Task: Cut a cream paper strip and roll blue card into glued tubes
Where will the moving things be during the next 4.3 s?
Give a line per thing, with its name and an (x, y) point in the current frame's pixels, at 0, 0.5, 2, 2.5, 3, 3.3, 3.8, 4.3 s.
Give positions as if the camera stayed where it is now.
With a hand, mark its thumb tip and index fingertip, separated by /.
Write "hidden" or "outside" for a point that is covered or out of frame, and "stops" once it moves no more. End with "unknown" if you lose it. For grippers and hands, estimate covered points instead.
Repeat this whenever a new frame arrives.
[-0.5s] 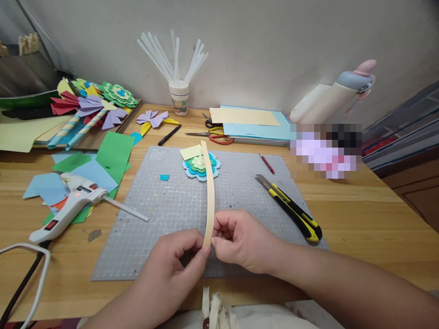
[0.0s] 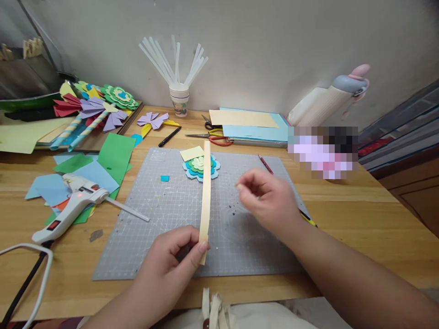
cream paper strip: (206, 201) (187, 193) (193, 217) (202, 224) (201, 225) stops
yellow and black utility knife: (304, 216) (304, 216) outside (260, 328) stops
left hand: (206, 242)/(197, 262) (197, 234)/(196, 245) (218, 271)/(218, 286) (218, 279)/(215, 298) (221, 286)/(222, 303) (224, 288)/(222, 304) (233, 295)/(224, 307) (231, 296)/(218, 313)
right hand: (238, 188)/(239, 190) (293, 174)/(294, 175) outside/(236, 275) outside/(231, 276) outside/(229, 274) outside/(230, 277) outside/(229, 277) outside/(231, 276)

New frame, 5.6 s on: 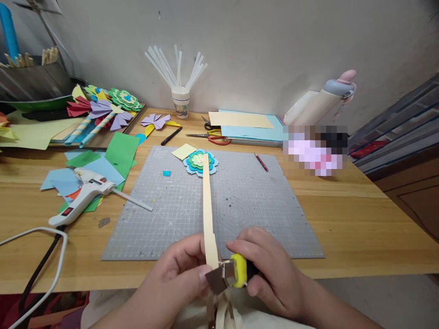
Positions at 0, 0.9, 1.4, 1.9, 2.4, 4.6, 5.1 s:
cream paper strip: (207, 208) (216, 209) (216, 210) (219, 212) (221, 212) (202, 200) (198, 197)
yellow and black utility knife: (243, 271) (244, 274) (243, 271) (245, 268) (244, 271) (262, 223) (267, 217)
left hand: (224, 268)/(222, 278) (223, 260)/(228, 271) (220, 261)/(228, 270) (220, 264)/(225, 282) (221, 267)/(229, 280) (181, 223)/(173, 222) (230, 247)/(240, 228)
right hand: (252, 296)/(226, 250) (254, 304)/(225, 253) (254, 297)/(226, 250) (254, 292)/(227, 248) (254, 296)/(226, 248) (250, 229)/(259, 232) (257, 221)/(243, 198)

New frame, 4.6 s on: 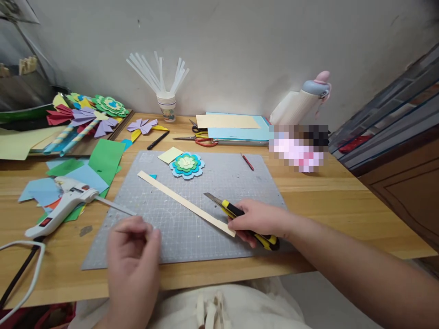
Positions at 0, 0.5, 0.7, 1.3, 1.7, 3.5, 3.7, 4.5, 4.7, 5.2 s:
cream paper strip: (185, 203) (183, 200) (183, 200) (182, 200) (182, 199) (182, 199) (182, 199) (178, 199) (179, 192) (176, 198)
yellow and black utility knife: (244, 222) (249, 216) (257, 232) (254, 237) (253, 238) (274, 249) (283, 243) (260, 197) stops
left hand: (161, 227)/(151, 227) (214, 248)/(224, 229) (212, 248)/(223, 229) (213, 248)/(223, 230) (212, 247)/(222, 229) (213, 246)/(223, 229) (212, 247)/(222, 230) (206, 245)/(214, 224) (195, 234)/(192, 232) (197, 236)/(203, 245)
right hand: (233, 229)/(241, 232) (239, 220)/(227, 199) (251, 235)/(231, 213) (251, 241)/(228, 222) (251, 241)/(227, 223) (274, 252)/(245, 236) (276, 243)/(250, 222) (226, 226)/(217, 218) (212, 236)/(214, 225) (201, 249)/(205, 234)

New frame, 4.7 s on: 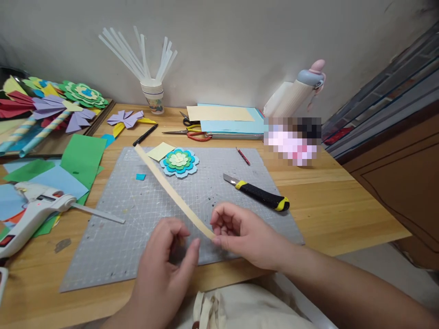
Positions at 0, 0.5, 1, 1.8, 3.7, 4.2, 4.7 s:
cream paper strip: (173, 195) (170, 203) (170, 204) (108, 222) (131, 207) (135, 205) (146, 204)
left hand: (193, 241)/(190, 239) (196, 244)/(203, 252) (198, 246)/(201, 260) (151, 240)/(160, 245) (169, 239)/(173, 243) (173, 239)/(176, 248) (180, 241)/(183, 253)
right hand: (212, 242)/(214, 229) (202, 261)/(205, 240) (198, 249)/(201, 250) (280, 185)/(277, 166) (331, 255)/(350, 276) (254, 222)/(253, 231) (318, 214)/(319, 218)

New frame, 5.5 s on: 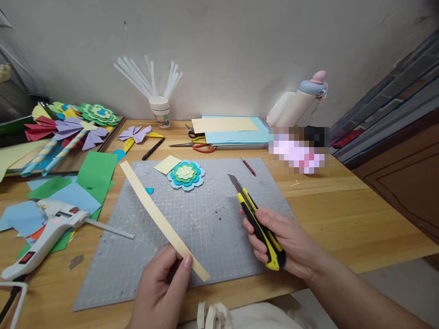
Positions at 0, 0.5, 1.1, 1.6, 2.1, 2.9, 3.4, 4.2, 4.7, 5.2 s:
cream paper strip: (159, 218) (159, 220) (164, 219) (169, 215) (171, 235) (213, 224) (210, 223) (204, 222) (198, 213) (196, 206)
yellow and black utility knife: (259, 228) (249, 220) (305, 187) (303, 197) stops
left hand: (191, 254)/(195, 270) (191, 255)/(193, 273) (195, 256)/(196, 274) (207, 249)/(208, 262) (151, 216)/(167, 216) (145, 233)/(144, 258) unknown
right hand: (253, 211)/(245, 213) (248, 233)/(241, 216) (299, 190)/(298, 173) (223, 253)/(221, 252) (249, 247)/(268, 259) (278, 208)/(293, 221) (269, 210)/(256, 226) (199, 225)/(209, 236) (199, 224)/(205, 228) (205, 221)/(209, 226)

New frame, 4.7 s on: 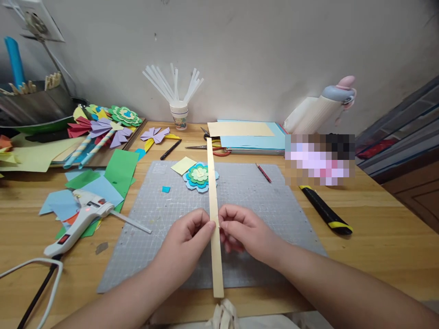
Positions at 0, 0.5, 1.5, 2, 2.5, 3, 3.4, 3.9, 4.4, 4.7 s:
cream paper strip: (214, 215) (211, 207) (204, 204) (209, 210) (214, 218) (213, 218) (212, 217) (208, 215) (213, 215) (215, 219)
right hand: (215, 225)/(221, 230) (219, 223)/(222, 228) (234, 209)/(234, 212) (230, 201)/(228, 197) (218, 217)/(218, 228) (220, 220)/(218, 226) (219, 223)/(217, 229) (235, 194)/(239, 204) (219, 223)/(225, 233) (227, 226)/(232, 233)

